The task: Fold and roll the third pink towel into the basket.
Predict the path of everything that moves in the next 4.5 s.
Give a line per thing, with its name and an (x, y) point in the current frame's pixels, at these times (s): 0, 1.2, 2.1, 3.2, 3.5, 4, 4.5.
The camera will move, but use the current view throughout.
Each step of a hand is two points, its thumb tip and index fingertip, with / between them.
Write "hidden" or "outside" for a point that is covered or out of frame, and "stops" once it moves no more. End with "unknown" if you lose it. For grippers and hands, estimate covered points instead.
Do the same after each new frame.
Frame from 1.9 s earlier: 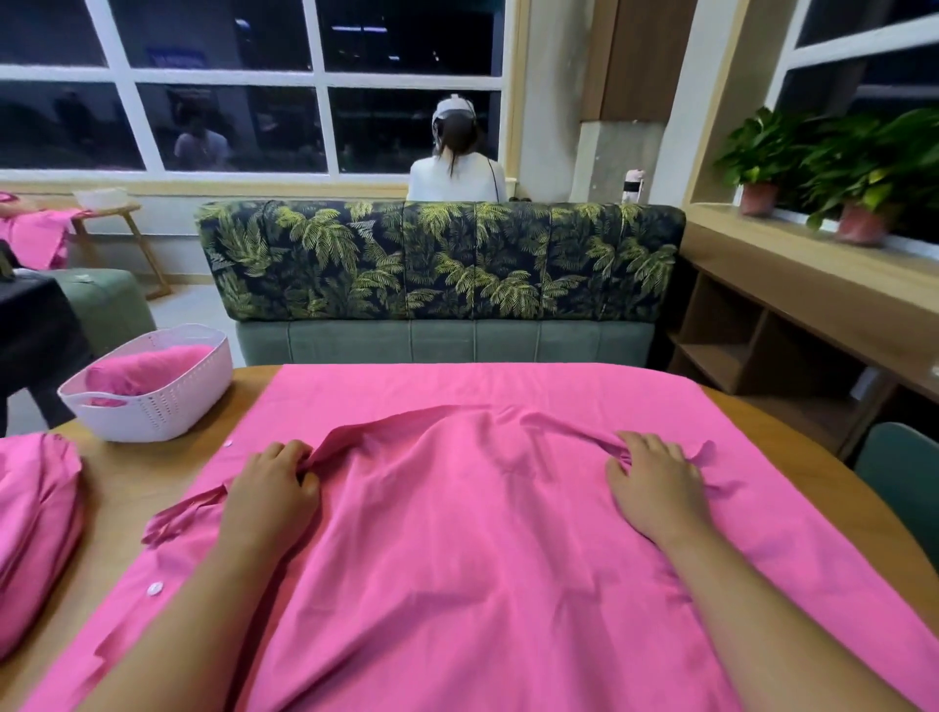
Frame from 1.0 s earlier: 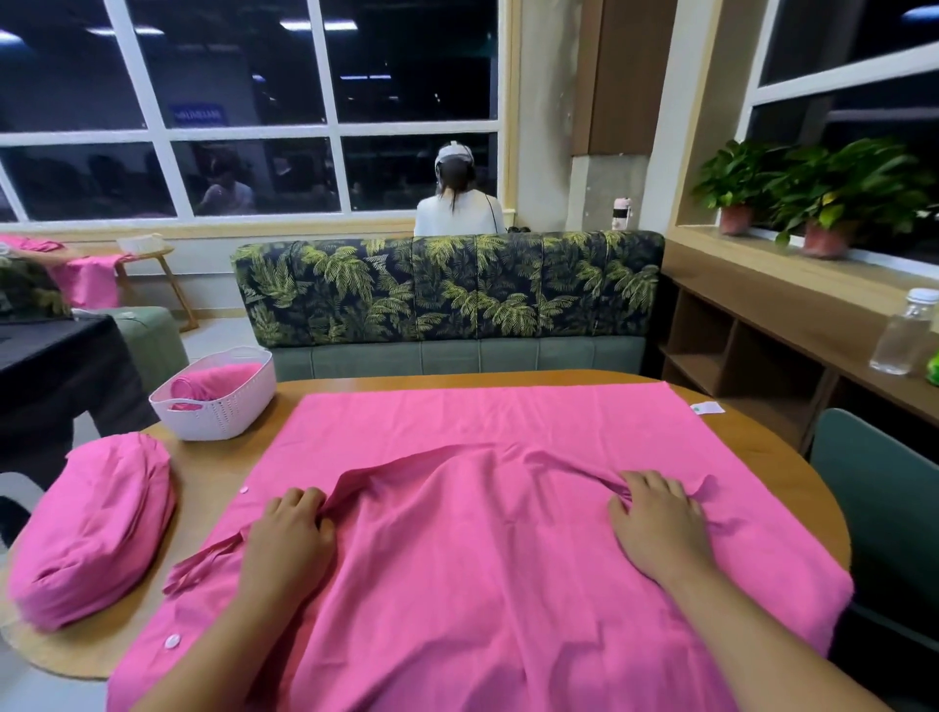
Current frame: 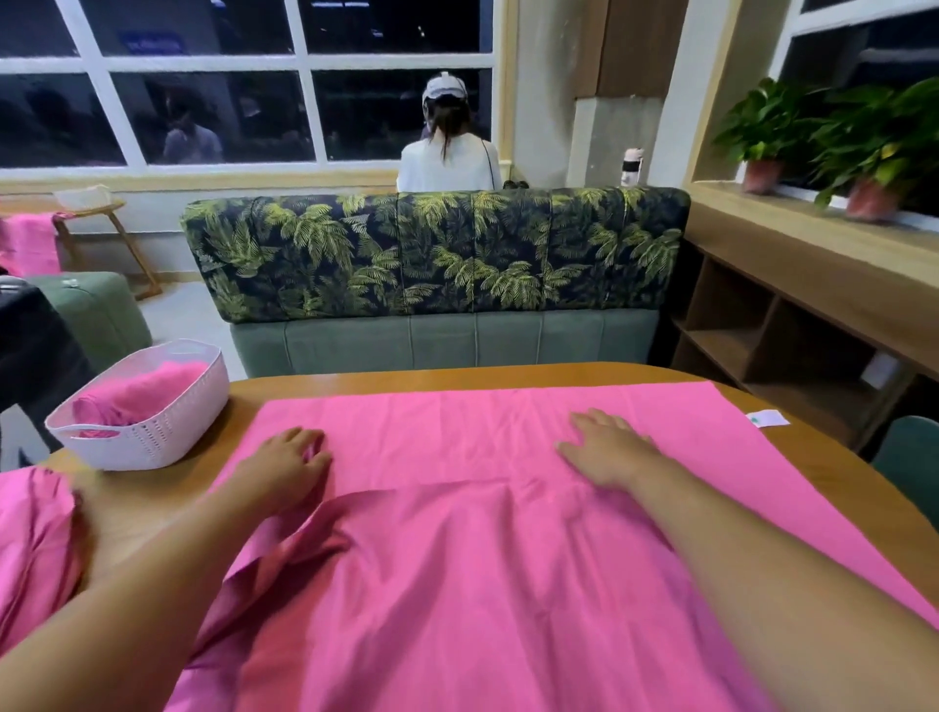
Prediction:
pink towel with loop and button: (484, 536) (470, 556) (416, 552) (454, 493) (450, 496) (457, 501) (464, 502)
left hand: (326, 455)/(319, 438) (268, 566)/(259, 564) (140, 366)/(144, 371) (260, 395)/(246, 401) (262, 394)/(253, 402) (247, 389)/(239, 397) (264, 452)/(271, 457)
right hand: (558, 441)/(570, 412) (494, 484)/(492, 482) (569, 360)/(573, 370) (543, 385)/(539, 393) stops

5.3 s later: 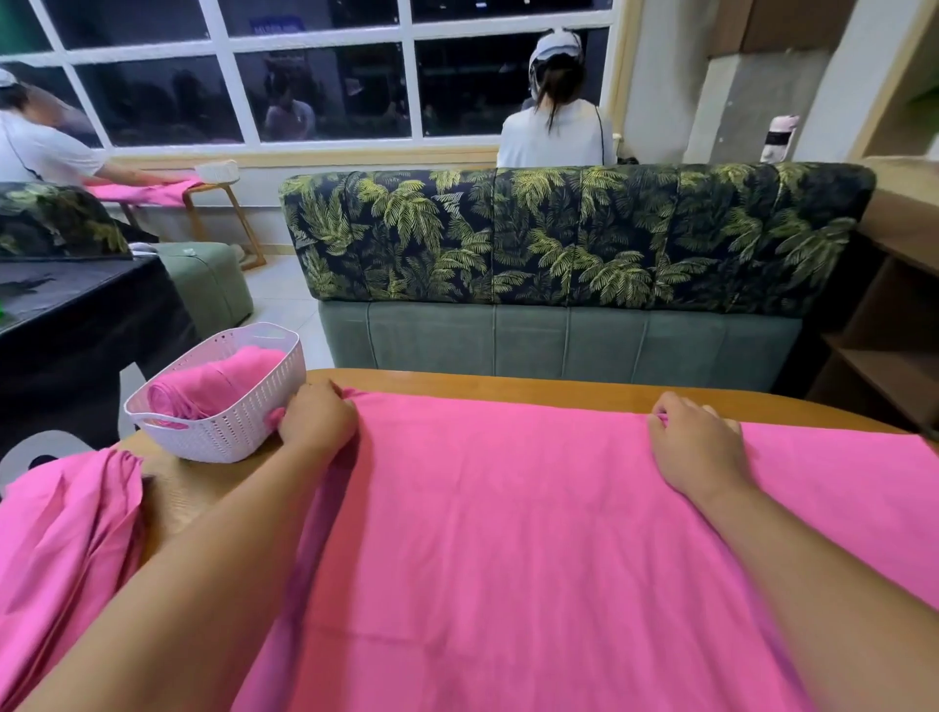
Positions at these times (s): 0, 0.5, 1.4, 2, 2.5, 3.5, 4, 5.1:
pink towel with loop and button: (565, 551) (552, 537) (563, 544) (575, 561) (627, 588) (683, 532) (658, 541) (652, 515)
left hand: (344, 404)/(342, 405) (331, 391)/(338, 395) (412, 416)/(393, 386) (441, 438)/(435, 426) (652, 514)/(636, 500) (676, 435)/(711, 424) (648, 422)/(683, 425) (647, 417)/(663, 407)
right hand: (662, 417)/(657, 424) (653, 407)/(654, 419) (651, 408)/(652, 418) (653, 409)/(654, 417) (856, 498)/(827, 494) (827, 582)/(821, 578) (933, 585)/(913, 552) (927, 408)/(915, 419)

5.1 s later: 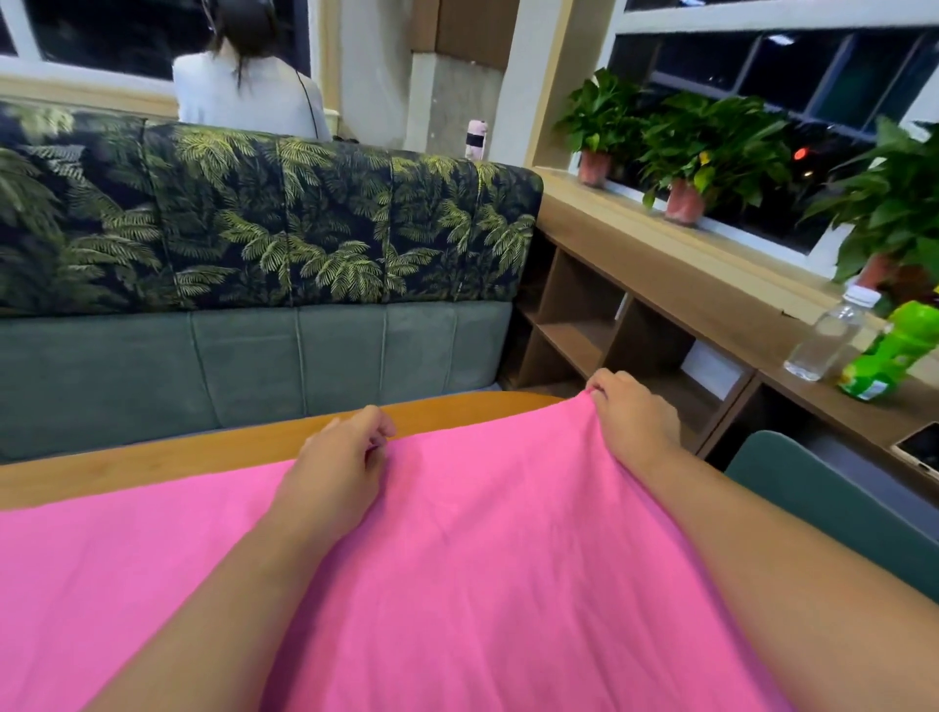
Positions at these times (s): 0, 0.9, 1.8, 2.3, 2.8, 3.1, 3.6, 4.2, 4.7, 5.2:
pink towel with loop and button: (396, 573) (406, 582) (399, 587) (410, 607) (385, 567) (380, 574) (367, 591) (371, 610) (365, 614) (363, 631)
left hand: (375, 454)/(391, 439) (417, 468)/(421, 467) (385, 465)/(411, 464) (520, 541)/(528, 533) (697, 660)/(690, 625) (762, 708)/(715, 631) outside/(719, 618) outside/(835, 703) outside/(834, 693) outside/(834, 696)
right hand: (600, 387)/(594, 398) (535, 645)/(505, 559) (532, 449)/(533, 410) (580, 473)/(569, 444) outside outside outside outside outside outside

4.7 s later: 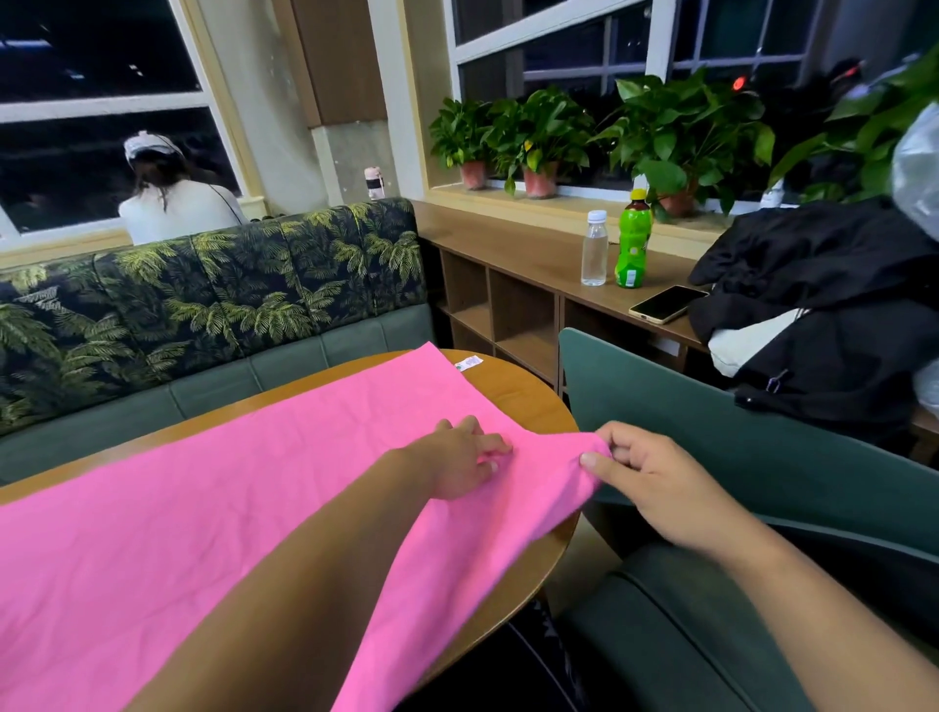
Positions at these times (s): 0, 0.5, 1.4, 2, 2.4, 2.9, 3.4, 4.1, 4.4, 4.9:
pink towel with loop and button: (279, 506) (279, 516) (271, 518) (249, 560) (249, 560) (249, 560) (216, 558) (181, 566) (187, 570) (177, 578)
left hand: (494, 460)/(508, 445) (494, 460)/(506, 445) (525, 497)/(509, 450) (451, 506)/(446, 473) (132, 620)/(142, 590) outside outside outside outside outside
right hand: (583, 458)/(578, 471) (560, 541)/(540, 490) (610, 520)/(582, 464) (519, 499)/(496, 460) (225, 557)/(177, 536) outside outside stops

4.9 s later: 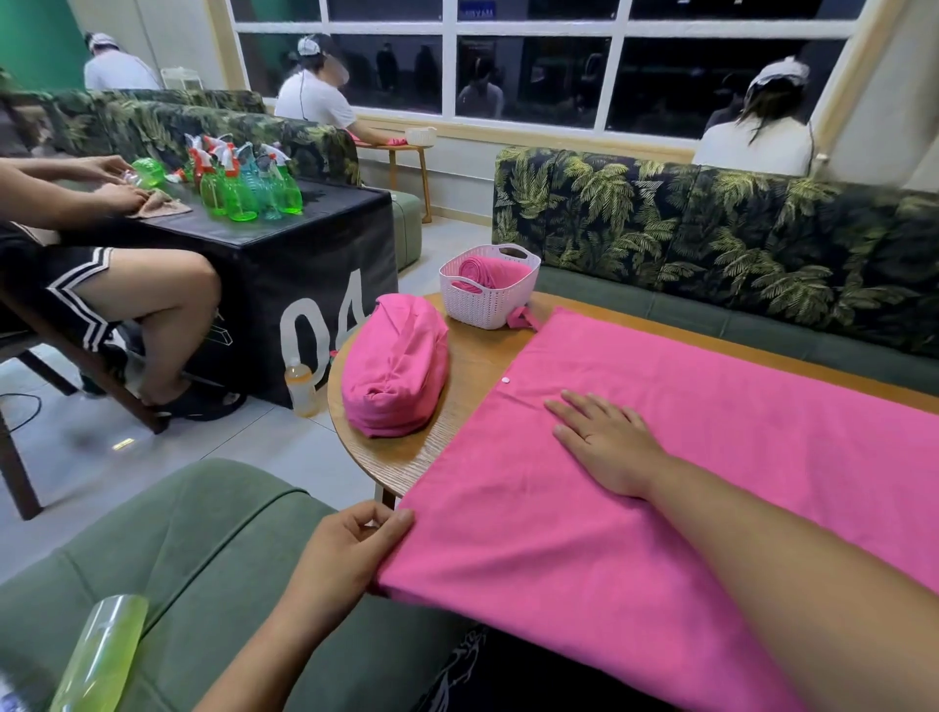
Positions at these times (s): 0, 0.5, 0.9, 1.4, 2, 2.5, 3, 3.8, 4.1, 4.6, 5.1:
pink towel with loop and button: (704, 462) (762, 503) (762, 503) (766, 492) (764, 479) (837, 479) (834, 474) (854, 505) (861, 513) (872, 519) (852, 518)
left hand: (415, 514)/(400, 543) (470, 505)/(447, 484) (624, 428)/(612, 413) (621, 387)/(600, 355) (635, 386)/(633, 384) (818, 578)/(811, 570) (797, 527)/(787, 527) (739, 531)/(731, 544) (722, 630)/(721, 584) (729, 601)/(712, 592) (740, 655)/(731, 641)
right hand: (557, 425)/(548, 398) (568, 449)/(559, 421) (905, 499)/(905, 487) outside (910, 506)/(877, 485) outside/(923, 593) (807, 599)/(815, 590) (853, 614)/(869, 633) (836, 606)/(845, 620) (772, 634)/(786, 615) outside

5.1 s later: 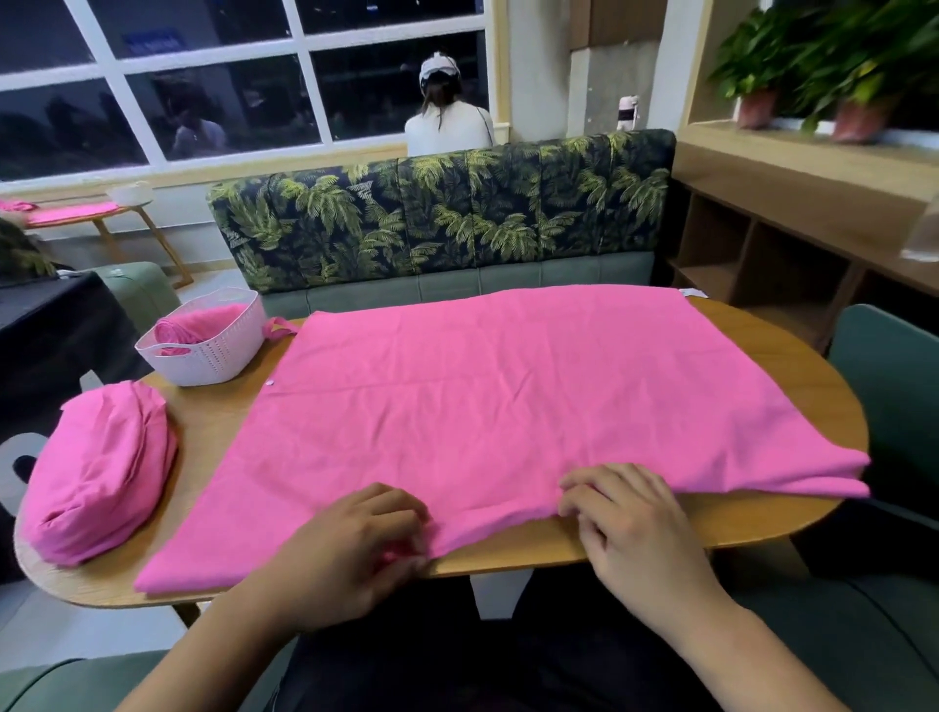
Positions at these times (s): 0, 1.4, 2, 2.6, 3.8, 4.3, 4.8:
pink towel with loop and button: (499, 408) (494, 399) (496, 411) (505, 413) (495, 388) (486, 372) (482, 397)
left hand: (429, 558)/(426, 551) (574, 424)/(575, 438) (620, 518)/(625, 468) (687, 540)/(695, 482) (404, 356)/(389, 339) (380, 424)/(383, 395) (298, 504)/(294, 454)
right hand: (589, 524)/(569, 514) (662, 471)/(663, 471) (802, 477)/(778, 458) (905, 480)/(893, 462) (588, 333)/(599, 315) (468, 405)/(472, 370) (396, 472)/(402, 420)

